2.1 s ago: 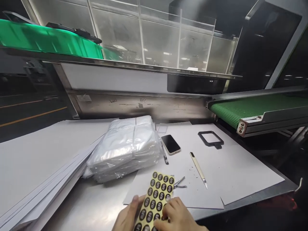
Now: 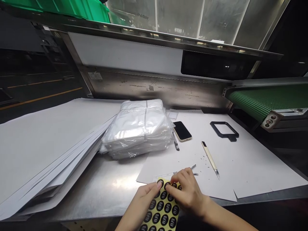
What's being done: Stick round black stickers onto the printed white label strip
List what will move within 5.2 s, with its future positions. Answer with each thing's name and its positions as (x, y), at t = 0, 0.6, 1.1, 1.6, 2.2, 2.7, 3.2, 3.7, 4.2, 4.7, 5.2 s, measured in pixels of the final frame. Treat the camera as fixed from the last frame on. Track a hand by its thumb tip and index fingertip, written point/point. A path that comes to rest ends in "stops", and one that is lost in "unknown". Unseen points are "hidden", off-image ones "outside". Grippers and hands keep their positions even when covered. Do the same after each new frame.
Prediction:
yellow sheet of round black stickers: (162, 207) (160, 209) (185, 213) (204, 216) (201, 215) (167, 201) (166, 204) (165, 207) (164, 206) stops
printed white label strip: (161, 176) (160, 177) (168, 188) (178, 185) (176, 178) (161, 161) (157, 165) (161, 162) stops
round black sticker: (167, 185) (167, 187) (175, 183) (169, 168) (167, 168) (155, 154) (156, 151) (158, 148) stops
round black sticker: (160, 183) (159, 184) hidden hidden hidden hidden hidden (158, 189) (157, 186) stops
metal nail clipper: (193, 170) (193, 170) (193, 170) (197, 159) stops
left hand: (163, 181)/(167, 196) (164, 180)/(166, 196) (173, 211)/(177, 214) (196, 207)/(196, 207) (191, 200)/(192, 203) (171, 175)/(171, 185) unknown
right hand: (173, 185)/(168, 188) (172, 185)/(167, 188) (177, 181)/(175, 183) (169, 165)/(169, 168) (175, 156)/(173, 155) (176, 174)/(168, 166) (170, 169)/(163, 164) (166, 190)/(161, 186) (173, 189)/(166, 187) (172, 189)/(167, 185) (173, 186)/(169, 188)

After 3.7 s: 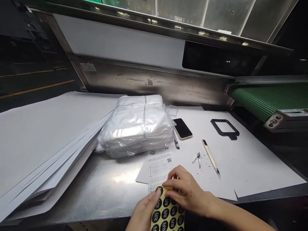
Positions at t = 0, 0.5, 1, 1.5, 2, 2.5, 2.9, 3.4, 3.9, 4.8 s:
yellow sheet of round black stickers: (167, 210) (165, 209) (166, 207) (165, 208) (173, 210) (175, 213) (173, 211) (171, 209) stops
printed white label strip: (160, 168) (160, 168) (160, 168) (160, 168) (164, 169) (166, 170) (167, 166) (172, 166) (178, 166) (180, 167)
round black sticker: (153, 153) (153, 153) (153, 153) (153, 153) (153, 153) (153, 153) (153, 153) (153, 153) (173, 151) (177, 153)
round black sticker: hidden hidden (172, 191) (172, 193) (163, 164) (161, 165) (161, 165) (161, 165) (169, 165) (172, 167)
round black sticker: hidden hidden hidden hidden (187, 196) (189, 196) (183, 184) (184, 188) (182, 189) (182, 193)
round black sticker: (159, 191) (158, 188) (158, 188) (158, 188) (161, 192) (164, 194) (160, 188) (161, 187) (159, 189) (158, 190)
left hand: (161, 186)/(169, 187) (165, 188)/(170, 188) (168, 187)/(171, 190) (168, 188)/(168, 191) (164, 186)/(172, 181) (170, 192)/(176, 182) (169, 187)/(172, 179) (170, 186)/(176, 187) (175, 191)/(176, 187) (175, 191)/(176, 193)
right hand: (167, 192)/(162, 188) (174, 191)/(168, 189) (173, 191)/(168, 187) (174, 188)/(171, 189) (165, 161)/(166, 164) (160, 158)/(163, 154) (182, 186)/(178, 184) (185, 187)/(177, 187) (183, 190)/(178, 187) (182, 193)/(180, 192)

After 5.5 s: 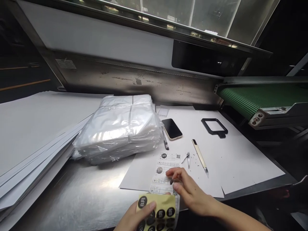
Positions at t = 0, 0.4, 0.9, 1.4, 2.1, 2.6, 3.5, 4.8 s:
yellow sheet of round black stickers: (156, 213) (180, 219) (202, 225) (165, 221) (183, 204) (183, 208) (204, 221) (185, 214)
printed white label strip: (165, 175) (192, 180) (194, 176) (196, 173) (189, 166) (187, 161) (189, 175) (189, 162)
round black sticker: (164, 156) (181, 147) (182, 142) (182, 142) hidden hidden hidden hidden
round black sticker: (159, 170) (181, 158) (184, 151) (184, 151) (181, 145) stops
round black sticker: (172, 182) (180, 173) (187, 165) (186, 165) (180, 155) stops
round black sticker: (142, 202) hidden hidden hidden (167, 182) (171, 181) (181, 171) (182, 172)
right hand: (177, 183)/(174, 180) (193, 170)/(188, 163) (187, 164)/(187, 167) (194, 155)/(192, 154) (194, 171)/(188, 167) (188, 189)/(185, 188) (182, 167)/(183, 170) (184, 190)/(182, 189)

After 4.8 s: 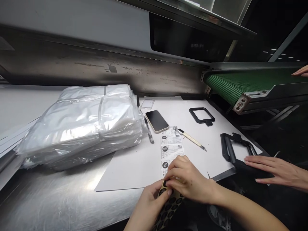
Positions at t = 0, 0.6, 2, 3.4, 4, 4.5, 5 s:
yellow sheet of round black stickers: (168, 207) (166, 207) (167, 201) (176, 213) (184, 211) (190, 209) (169, 185)
printed white label strip: (172, 154) (172, 154) (172, 154) (179, 170) (182, 163) (187, 160) (180, 148)
round black sticker: (164, 137) (164, 137) (164, 137) hidden hidden hidden (168, 116)
round black sticker: (165, 149) (165, 149) (165, 149) (170, 140) (171, 140) (172, 131) (168, 127)
round black sticker: (165, 165) (165, 165) (165, 165) (169, 153) (173, 153) (172, 140) (169, 136)
round black sticker: hidden hidden (166, 178) (177, 152) (178, 169) (175, 152) hidden
left hand: (174, 185)/(180, 186) (168, 180)/(177, 179) (163, 176)/(168, 176) (172, 202)/(172, 211) (187, 204)/(186, 213) (181, 181)/(183, 183) (168, 151)/(166, 160)
right hand: (168, 182)/(165, 182) (168, 179)/(167, 180) (174, 177)/(170, 180) (179, 155)/(178, 152) (179, 166)/(181, 169) (178, 148)/(180, 143) (186, 152)/(178, 147)

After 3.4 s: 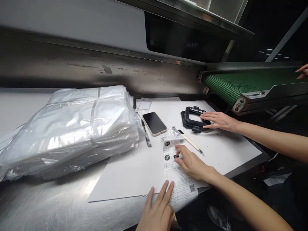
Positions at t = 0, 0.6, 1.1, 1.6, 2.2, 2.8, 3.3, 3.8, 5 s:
yellow sheet of round black stickers: (175, 221) (183, 219) (190, 217) (166, 193) (174, 178) (175, 192) (177, 193) hidden (186, 209)
printed white label strip: (178, 175) (181, 168) (186, 164) (178, 152) (179, 150) (179, 151) (179, 151) (185, 170) (187, 158)
round black sticker: (167, 143) (169, 143) (169, 134) (165, 130) (168, 124) (171, 134) (171, 134) (170, 136) (168, 125)
round black sticker: (167, 157) (172, 157) (170, 143) (167, 140) (169, 137) (171, 149) (171, 149) (170, 148) (172, 135)
round black sticker: (176, 157) (176, 174) (174, 156) hidden hidden hidden (172, 165) (173, 162) (175, 144)
round black sticker: hidden hidden hidden hidden hidden (175, 168) (175, 169) (176, 146) (181, 158)
left hand: (171, 209)/(170, 219) (187, 211)/(185, 221) (179, 187)/(182, 189) (166, 156)/(164, 165) (173, 170)/(172, 165) (172, 169)/(173, 168) (173, 166)/(173, 166) (179, 212)/(181, 218) (185, 185)/(184, 194)
right hand: (177, 160)/(176, 156) (177, 170)/(179, 174) (176, 151)/(178, 146) (184, 156)/(177, 151) (178, 162)/(177, 147) (175, 170)/(173, 167) (179, 168)/(178, 171) (176, 146)/(177, 147) (186, 151)/(186, 152)

